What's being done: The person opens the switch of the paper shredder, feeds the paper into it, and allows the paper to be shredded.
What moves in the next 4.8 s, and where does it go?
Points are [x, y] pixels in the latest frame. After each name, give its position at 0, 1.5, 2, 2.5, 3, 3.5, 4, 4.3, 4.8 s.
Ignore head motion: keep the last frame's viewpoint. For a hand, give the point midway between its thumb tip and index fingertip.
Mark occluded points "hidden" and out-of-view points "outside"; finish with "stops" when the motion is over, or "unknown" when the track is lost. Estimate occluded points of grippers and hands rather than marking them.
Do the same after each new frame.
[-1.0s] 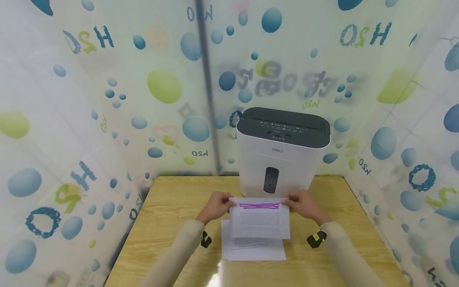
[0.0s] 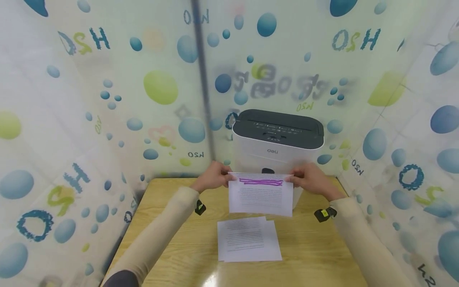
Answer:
printed paper sheet with purple scribble: [261, 194] [275, 135] [281, 121] [283, 106] [283, 103] [283, 106] [282, 111] stops
left hand: [232, 179] [244, 118] [250, 102] [252, 90] [255, 88] [256, 91] [254, 98] [254, 101] [253, 105]
right hand: [283, 182] [305, 125] [310, 109] [312, 97] [311, 93] [309, 97] [307, 103] [306, 109] [304, 113]

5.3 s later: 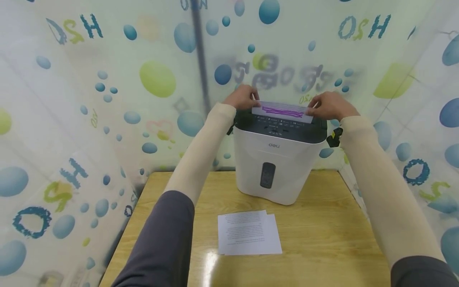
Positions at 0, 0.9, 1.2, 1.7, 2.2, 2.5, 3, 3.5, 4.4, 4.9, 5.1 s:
left hand: [256, 102] [249, 94] [241, 99] [226, 118] [216, 144] [216, 160] [215, 180] [218, 197] [229, 228] stops
right hand: [304, 111] [297, 100] [296, 108] [298, 126] [301, 146] [298, 161] [289, 184] [277, 204] [254, 224] stops

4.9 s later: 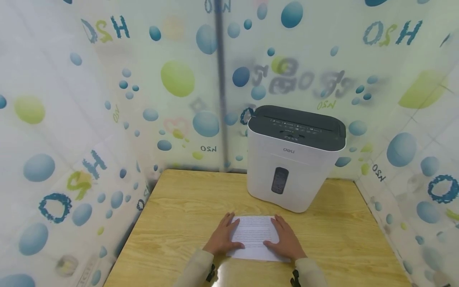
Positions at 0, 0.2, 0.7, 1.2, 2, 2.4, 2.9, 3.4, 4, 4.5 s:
white printed paper sheet: [253, 237] [253, 237] [253, 237] [253, 236] [256, 235] [255, 235] [257, 231] [260, 221] [269, 199] [275, 182]
left hand: [238, 233] [238, 233] [238, 233] [238, 233] [231, 224] [228, 220] [231, 214] [234, 204] [239, 183] [244, 165]
right hand: [264, 230] [264, 230] [263, 231] [263, 228] [271, 220] [273, 219] [276, 217] [281, 210] [289, 191] [300, 175]

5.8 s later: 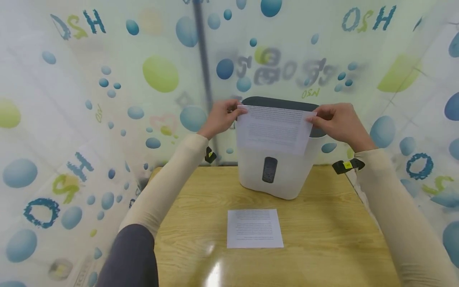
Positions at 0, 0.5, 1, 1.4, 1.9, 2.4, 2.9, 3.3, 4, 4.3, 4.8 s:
white printed paper sheet: [274, 129] [279, 120] [283, 115] [283, 104] [288, 89] [289, 91] [286, 94] [286, 97] [286, 101] [286, 104] [286, 109]
left hand: [242, 112] [246, 103] [248, 99] [249, 89] [257, 74] [261, 74] [257, 80] [257, 86] [257, 93] stops
right hand: [306, 121] [309, 108] [314, 99] [315, 90] [319, 78] [319, 81] [315, 87] [314, 93] [312, 100] [312, 103] [307, 102]

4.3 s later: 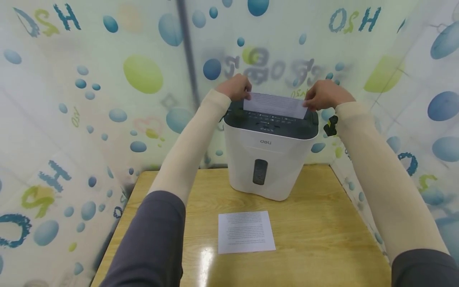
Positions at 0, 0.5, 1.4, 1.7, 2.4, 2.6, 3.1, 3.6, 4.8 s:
left hand: [246, 97] [246, 95] [239, 92] [228, 96] [203, 128] [198, 141] [195, 169] [203, 190] [224, 228]
right hand: [301, 104] [296, 104] [290, 103] [294, 105] [305, 127] [307, 135] [306, 158] [288, 186] [253, 222]

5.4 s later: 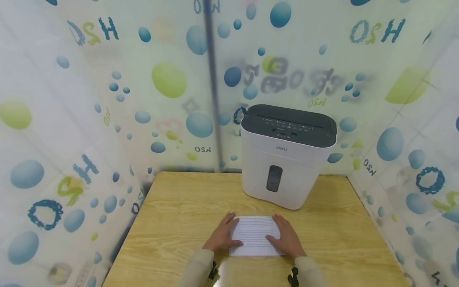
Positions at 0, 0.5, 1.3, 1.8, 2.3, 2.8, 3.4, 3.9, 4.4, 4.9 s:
white printed paper sheet: [255, 235] [256, 239] [255, 242] [258, 241] [255, 231] [257, 213] [264, 186] [272, 168] [279, 145] [286, 124]
left hand: [236, 231] [236, 232] [232, 225] [234, 223] [231, 215] [230, 196] [234, 168] [239, 149] [244, 126] [249, 104]
right hand: [266, 226] [269, 225] [272, 227] [275, 224] [274, 216] [277, 201] [287, 176] [298, 157] [307, 134] [317, 110]

